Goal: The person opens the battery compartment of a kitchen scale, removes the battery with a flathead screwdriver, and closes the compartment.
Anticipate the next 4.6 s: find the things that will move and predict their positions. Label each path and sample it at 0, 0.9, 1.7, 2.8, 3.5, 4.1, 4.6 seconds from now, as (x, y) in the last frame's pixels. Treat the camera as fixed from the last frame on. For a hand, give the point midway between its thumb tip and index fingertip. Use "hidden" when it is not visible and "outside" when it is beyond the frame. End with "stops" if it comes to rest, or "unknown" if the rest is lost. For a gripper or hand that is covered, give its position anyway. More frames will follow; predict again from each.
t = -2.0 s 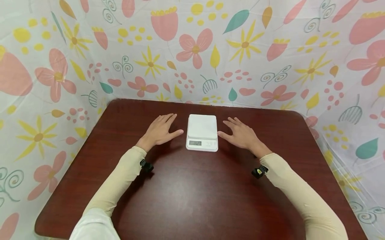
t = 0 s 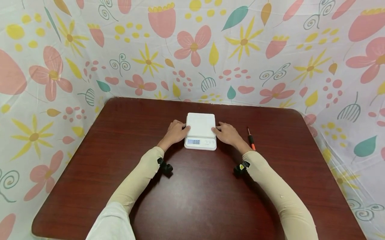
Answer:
white kitchen scale: (200, 131) (200, 130) (200, 127) (203, 121) (204, 121) (204, 128) (203, 130)

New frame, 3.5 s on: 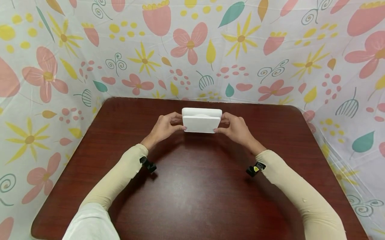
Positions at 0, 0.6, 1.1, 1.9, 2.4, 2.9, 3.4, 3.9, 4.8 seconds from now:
white kitchen scale: (202, 120) (202, 126) (201, 129) (201, 131) (201, 131) (200, 133) stops
left hand: (191, 124) (191, 126) (191, 128) (191, 129) (191, 129) (192, 132) (191, 134) (191, 135) (193, 114)
right hand: (222, 126) (224, 127) (223, 128) (223, 128) (224, 130) (223, 131) (224, 134) (223, 136) (224, 144)

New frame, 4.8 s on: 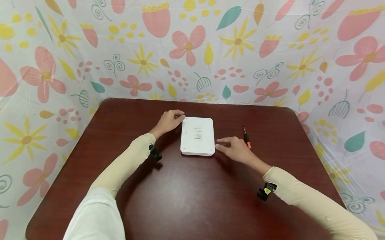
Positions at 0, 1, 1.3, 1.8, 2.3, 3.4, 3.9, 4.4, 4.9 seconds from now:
white battery cover: (188, 135) (188, 135) (188, 134) (189, 134) (195, 137) (198, 139) stops
left hand: (191, 115) (194, 117) (193, 117) (189, 116) (185, 127) (187, 140) (186, 141) (182, 132) (187, 130)
right hand: (222, 144) (217, 152) (218, 151) (224, 142) (229, 129) (224, 121) (223, 121) (224, 118) (217, 122)

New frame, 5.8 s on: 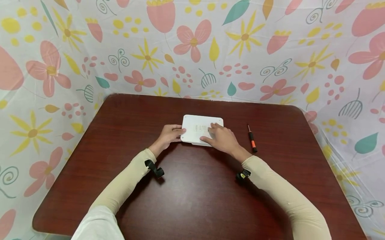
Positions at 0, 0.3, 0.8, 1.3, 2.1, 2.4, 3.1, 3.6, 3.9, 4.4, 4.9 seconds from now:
white battery cover: (202, 137) (201, 137) (201, 137) (201, 137) (201, 135) (201, 132) (217, 125) (252, 125) (261, 129) stops
right hand: (211, 134) (211, 134) (211, 134) (212, 137) (209, 135) (208, 134) (226, 124) (263, 122) (271, 126) (272, 128) (276, 127)

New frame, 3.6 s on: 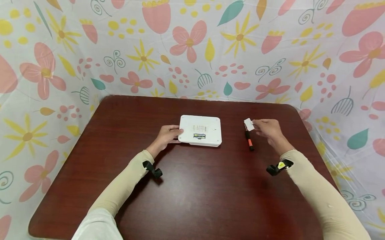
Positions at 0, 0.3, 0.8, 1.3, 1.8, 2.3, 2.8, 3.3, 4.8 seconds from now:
white battery cover: (248, 124) (257, 128) (256, 129) (256, 129) (256, 129) (256, 129) (256, 129) hidden hidden
black and orange screwdriver: (248, 138) (248, 138) (248, 138) (248, 138) (248, 138) (248, 136) (247, 134) (241, 131) (219, 130)
right hand: (259, 121) (266, 124) (267, 127) (271, 126) (257, 132) (253, 139) (252, 135) (247, 133) (227, 131)

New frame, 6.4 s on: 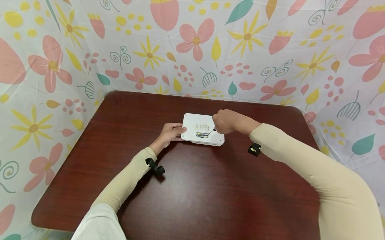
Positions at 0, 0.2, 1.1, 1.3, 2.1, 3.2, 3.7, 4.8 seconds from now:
black and orange screwdriver: (215, 129) (215, 129) (217, 130) (218, 129) (225, 132) (225, 134) (226, 130) (221, 131)
right hand: (225, 128) (224, 127) (228, 129) (229, 129) (237, 133) (233, 136) (234, 131) (232, 133)

